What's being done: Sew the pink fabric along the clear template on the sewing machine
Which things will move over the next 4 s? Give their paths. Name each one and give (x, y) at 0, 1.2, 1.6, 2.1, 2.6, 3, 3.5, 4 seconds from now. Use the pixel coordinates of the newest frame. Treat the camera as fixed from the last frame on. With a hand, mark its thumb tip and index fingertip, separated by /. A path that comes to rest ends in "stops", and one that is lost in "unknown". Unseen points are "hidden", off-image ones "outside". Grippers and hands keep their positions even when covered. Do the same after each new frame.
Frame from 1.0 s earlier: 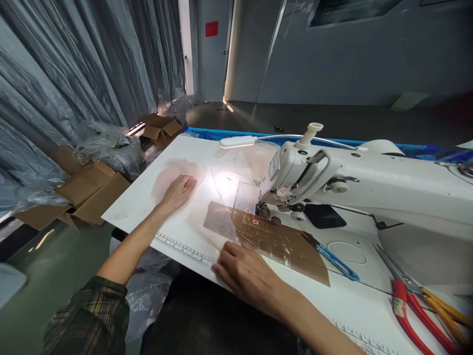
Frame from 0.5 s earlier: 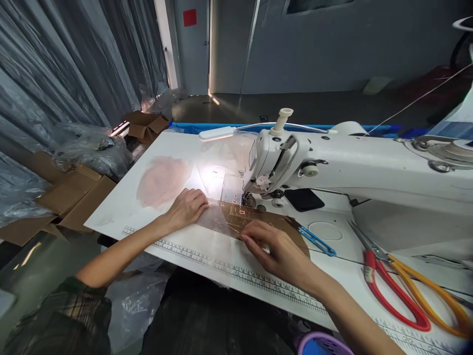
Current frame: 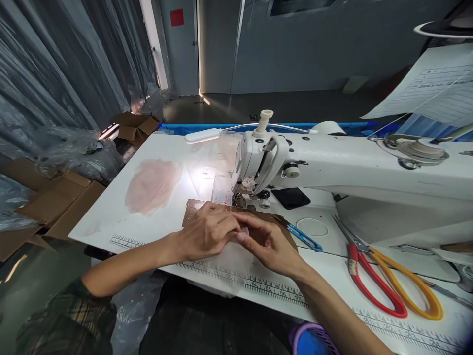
sheer pink fabric piece: (225, 242) (223, 219) (224, 223) (225, 219) (222, 216) (219, 214) (223, 212) (225, 215)
right hand: (236, 234)/(224, 215) (242, 215)/(238, 212) (244, 217)/(239, 213) (247, 214)/(242, 211) (226, 221)/(228, 230) (231, 221)/(231, 220) (235, 221)/(223, 210) (244, 215)/(231, 207)

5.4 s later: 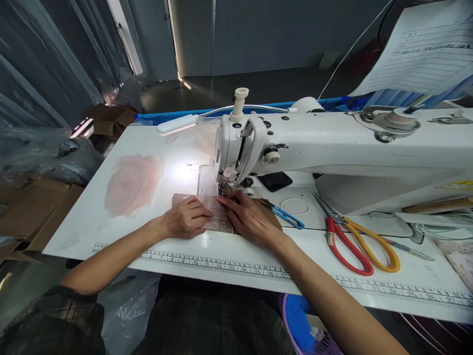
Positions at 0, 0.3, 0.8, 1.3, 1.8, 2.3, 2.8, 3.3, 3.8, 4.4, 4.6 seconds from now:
left hand: (210, 222)/(207, 223) (210, 222)/(208, 223) (212, 223)/(210, 223) (211, 222)/(210, 221) (210, 224)/(211, 223) (212, 223)/(211, 222) (213, 214)/(210, 200) (212, 210)/(212, 201) (214, 208)/(215, 197) (214, 204)/(218, 191) (214, 204)/(219, 191)
right hand: (229, 208)/(216, 198) (232, 210)/(216, 201) (232, 210)/(216, 201) (231, 212)/(216, 204) (232, 217)/(215, 212) (230, 219)/(213, 216) (228, 218)/(214, 217) (228, 218)/(214, 217) (230, 218)/(214, 216) (232, 214)/(215, 209) (232, 214)/(215, 210)

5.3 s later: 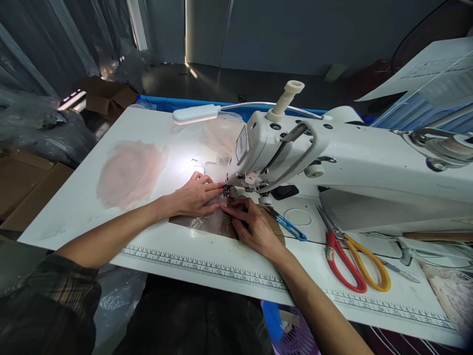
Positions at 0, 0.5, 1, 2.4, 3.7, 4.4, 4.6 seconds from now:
sheer pink fabric piece: (217, 200) (218, 199) (218, 205) (217, 199) (217, 191) (217, 185) (217, 183)
left hand: (219, 205)/(223, 193) (219, 203)/(220, 192) (210, 222)/(209, 224) (203, 235)/(208, 230) (213, 225)/(215, 210) (216, 219)/(220, 198) (217, 219)/(222, 195)
right hand: (235, 218)/(219, 211) (235, 218)/(219, 211) (234, 217)/(220, 210) (233, 217)/(221, 208) (233, 211)/(223, 200) (232, 210)/(224, 199) (240, 207)/(230, 198)

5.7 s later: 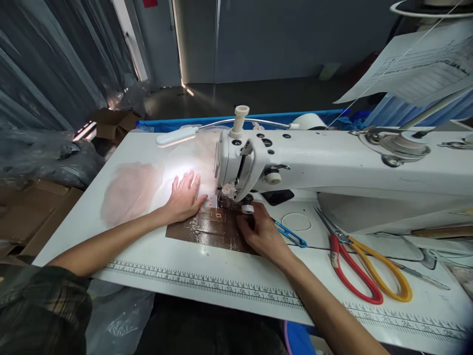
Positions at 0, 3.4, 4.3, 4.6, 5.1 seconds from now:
sheer pink fabric piece: hidden (131, 191) (184, 228) (195, 235) (195, 241)
left hand: (206, 194)/(203, 177) (127, 186)/(126, 193) (180, 219)/(181, 220) (185, 222)/(182, 223) (181, 223)/(180, 218)

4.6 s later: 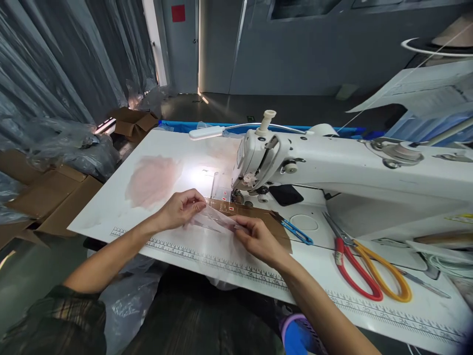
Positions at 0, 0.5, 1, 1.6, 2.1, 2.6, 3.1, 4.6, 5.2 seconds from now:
sheer pink fabric piece: (214, 219) (215, 223) (220, 202) (224, 204) (222, 213) stops
left hand: (209, 204)/(203, 208) (206, 205)/(203, 203) (214, 178)/(213, 179) (218, 189)/(224, 191) (221, 213)/(226, 198) (224, 220)/(226, 218) (221, 220)/(221, 222) (221, 225)/(219, 226) (220, 227)/(218, 228)
right hand: (233, 229)/(218, 221) (228, 238)/(217, 231) (235, 210)/(230, 212) (240, 206)/(234, 209) (236, 216)/(242, 210) (236, 218)/(230, 216) (236, 215)/(225, 206) (240, 217)/(227, 210) (239, 224)/(225, 218)

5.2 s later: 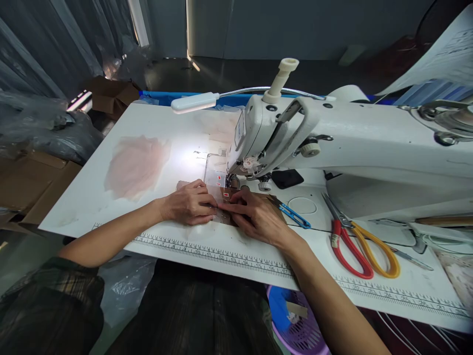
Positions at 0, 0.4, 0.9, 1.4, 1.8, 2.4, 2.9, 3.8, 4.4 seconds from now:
sheer pink fabric piece: (217, 200) (215, 198) (216, 199) (217, 199) (219, 194) (219, 194) (219, 193) (220, 194) (223, 188)
left hand: (213, 216)/(211, 216) (214, 195)/(212, 192) (215, 199)/(219, 189) (216, 197)/(221, 188) (221, 194)/(225, 181) (221, 194)/(224, 181) (224, 196)/(219, 189) (224, 192)/(223, 184) (211, 202)/(223, 197)
right hand: (234, 211)/(218, 205) (232, 212)/(217, 209) (232, 213)/(217, 209) (232, 211)/(220, 207) (234, 206)/(222, 199) (235, 205)/(223, 198) (234, 204)/(223, 199) (234, 204)/(224, 191) (248, 193)/(238, 189)

